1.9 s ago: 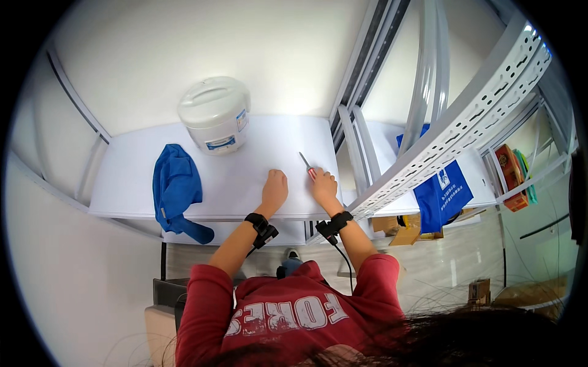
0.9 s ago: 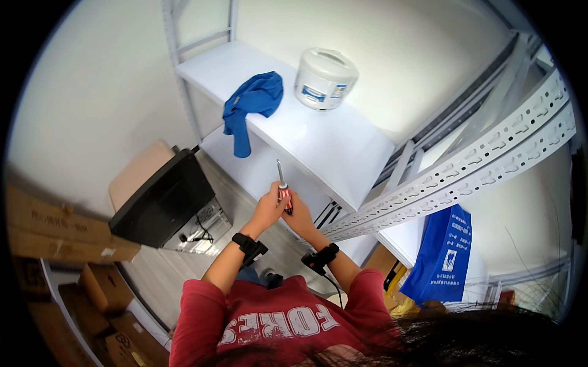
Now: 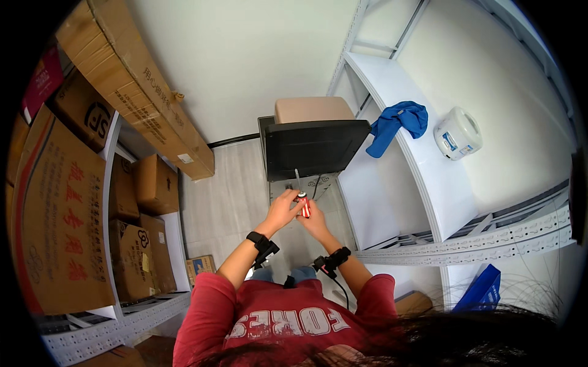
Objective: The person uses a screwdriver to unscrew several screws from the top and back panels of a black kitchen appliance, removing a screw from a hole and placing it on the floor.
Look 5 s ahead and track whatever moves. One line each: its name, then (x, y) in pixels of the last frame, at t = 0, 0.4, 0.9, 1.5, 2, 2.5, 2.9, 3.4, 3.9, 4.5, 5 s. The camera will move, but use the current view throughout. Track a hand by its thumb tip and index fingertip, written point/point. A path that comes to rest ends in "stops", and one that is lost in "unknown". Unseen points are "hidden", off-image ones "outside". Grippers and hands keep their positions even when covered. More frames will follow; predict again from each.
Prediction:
screwdriver with stars-and-stripes handle: (302, 198) (284, 195) (281, 173) (286, 169) (283, 165) (283, 162) (282, 160) (283, 158) stops
left hand: (304, 202)/(299, 193) (276, 189)/(275, 184) (275, 159)/(266, 141) (279, 152)/(275, 127) (277, 145)/(274, 126) (276, 140)/(274, 124) stops
right hand: (296, 215)/(303, 204) (279, 212)/(286, 201) (277, 192)/(286, 181) (282, 190)/(292, 174) (282, 185)/(294, 172) (283, 186)/(292, 166) (281, 182)/(289, 165) (285, 176)/(297, 162) (284, 184)/(294, 166) (287, 184)/(292, 165) (291, 180)/(305, 162)

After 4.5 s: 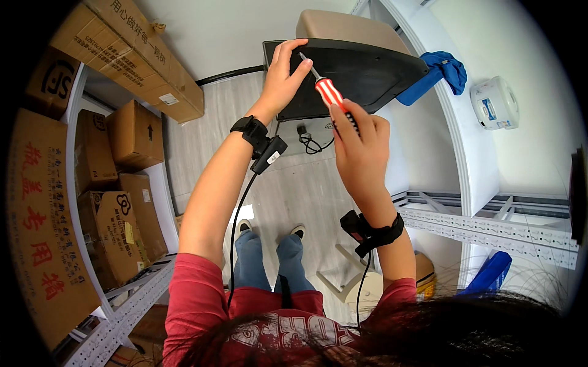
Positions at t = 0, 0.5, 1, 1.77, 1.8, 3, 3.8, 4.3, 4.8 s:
right hand: (331, 131)/(345, 103) (338, 127)/(365, 102) (342, 129)/(361, 104) (340, 131)/(358, 107) (340, 131)/(358, 107) (342, 129)/(359, 102) (335, 134)/(350, 110) (332, 127)/(354, 104) (330, 124)/(357, 101)

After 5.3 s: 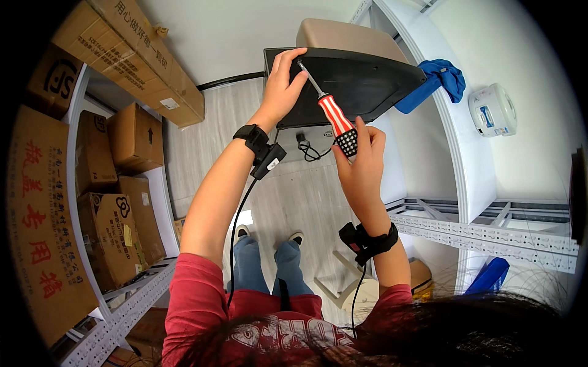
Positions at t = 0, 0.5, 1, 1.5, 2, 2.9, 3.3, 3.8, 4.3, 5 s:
screwdriver with stars-and-stripes handle: (330, 106) (325, 108) (328, 109) (328, 108) (328, 109) (326, 109) (325, 109) (327, 112) (329, 114) (394, 158)
small metal screw: hidden hidden hidden hidden (300, 62) (298, 62) (299, 64) (298, 64) (299, 65) (377, 86)
left hand: (306, 72)/(305, 51) (302, 70)/(304, 51) (301, 72)/(304, 51) (303, 69)/(305, 51) (306, 70)/(304, 52) (305, 70)/(304, 51) (304, 70)/(304, 52) (306, 72)/(304, 52) (307, 74)/(305, 52) (365, 94)/(365, 82)
right hand: (340, 142)/(356, 119) (329, 146)/(348, 120) (333, 146)/(350, 123) (331, 143)/(354, 120) (327, 145)/(348, 126) (326, 146)/(347, 128) (326, 147)/(347, 128) (328, 149)/(348, 130) (330, 150)/(349, 131) (385, 193)/(409, 177)

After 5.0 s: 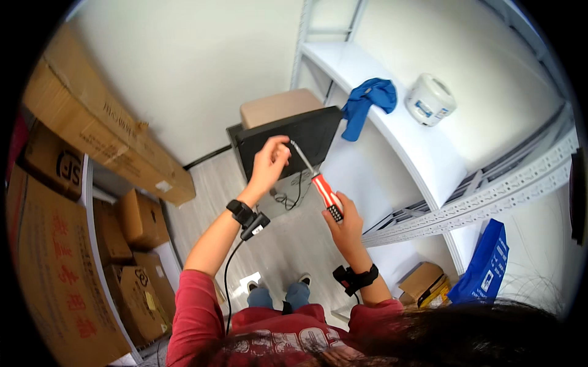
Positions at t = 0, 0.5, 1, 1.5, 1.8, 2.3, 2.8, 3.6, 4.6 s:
screwdriver with stars-and-stripes handle: (321, 184) (408, 208) (429, 202) (431, 174) (432, 170) (433, 172) (379, 160) (286, 196) (278, 202)
small metal screw: (291, 141) (393, 169) (418, 166) (422, 169) (423, 170) (425, 172) hidden hidden hidden
left hand: (287, 150)/(286, 140) (394, 164)/(391, 167) (418, 168)/(417, 167) (427, 168)/(427, 166) (422, 174)/(423, 172) (422, 170)/(425, 167) (363, 158)/(363, 152) (261, 182)/(245, 172) (260, 182)/(252, 172)
right hand: (324, 211)/(338, 193) (403, 232)/(419, 220) (425, 218)/(438, 211) (423, 185)/(428, 186) (425, 177)/(428, 179) (426, 180)/(429, 181) (378, 177)/(382, 171) (295, 213)/(297, 199) (283, 220)/(288, 207)

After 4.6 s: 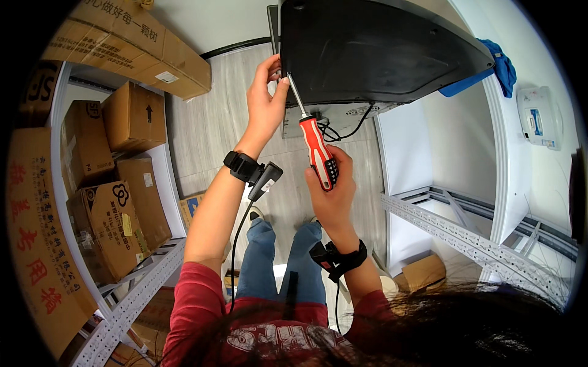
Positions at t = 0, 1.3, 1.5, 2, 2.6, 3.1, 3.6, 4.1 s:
screwdriver with stars-and-stripes handle: (311, 129) (315, 129) (317, 127) (315, 126) (322, 129) stops
left hand: (286, 79)/(278, 56) (289, 80)/(280, 59) (290, 100)/(286, 99) (319, 129)/(324, 145) (330, 134)/(330, 147) (328, 135)/(328, 147) (329, 132)/(328, 149) (329, 133)/(334, 149)
right hand: (308, 169)/(328, 147) (312, 168)/(331, 144) (315, 166)/(331, 141) (322, 172)/(335, 152) (335, 174)/(348, 156) (331, 175)/(346, 156) (325, 176)/(343, 154) (327, 175)/(348, 152)

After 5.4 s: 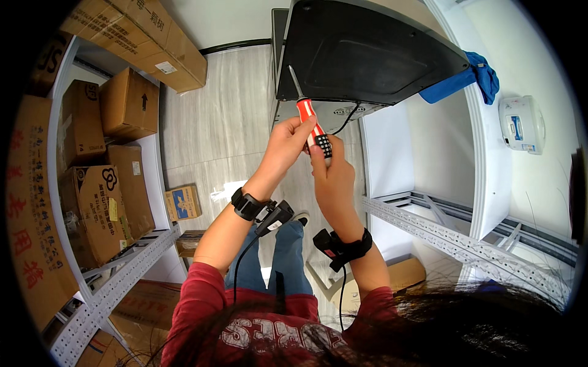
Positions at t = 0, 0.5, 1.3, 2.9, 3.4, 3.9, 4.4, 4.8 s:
right hand: (307, 153)/(324, 136) (306, 154)/(324, 137) (310, 150)/(327, 128) (312, 154)/(330, 134) (319, 151)/(335, 130) (314, 155)/(333, 130) stops

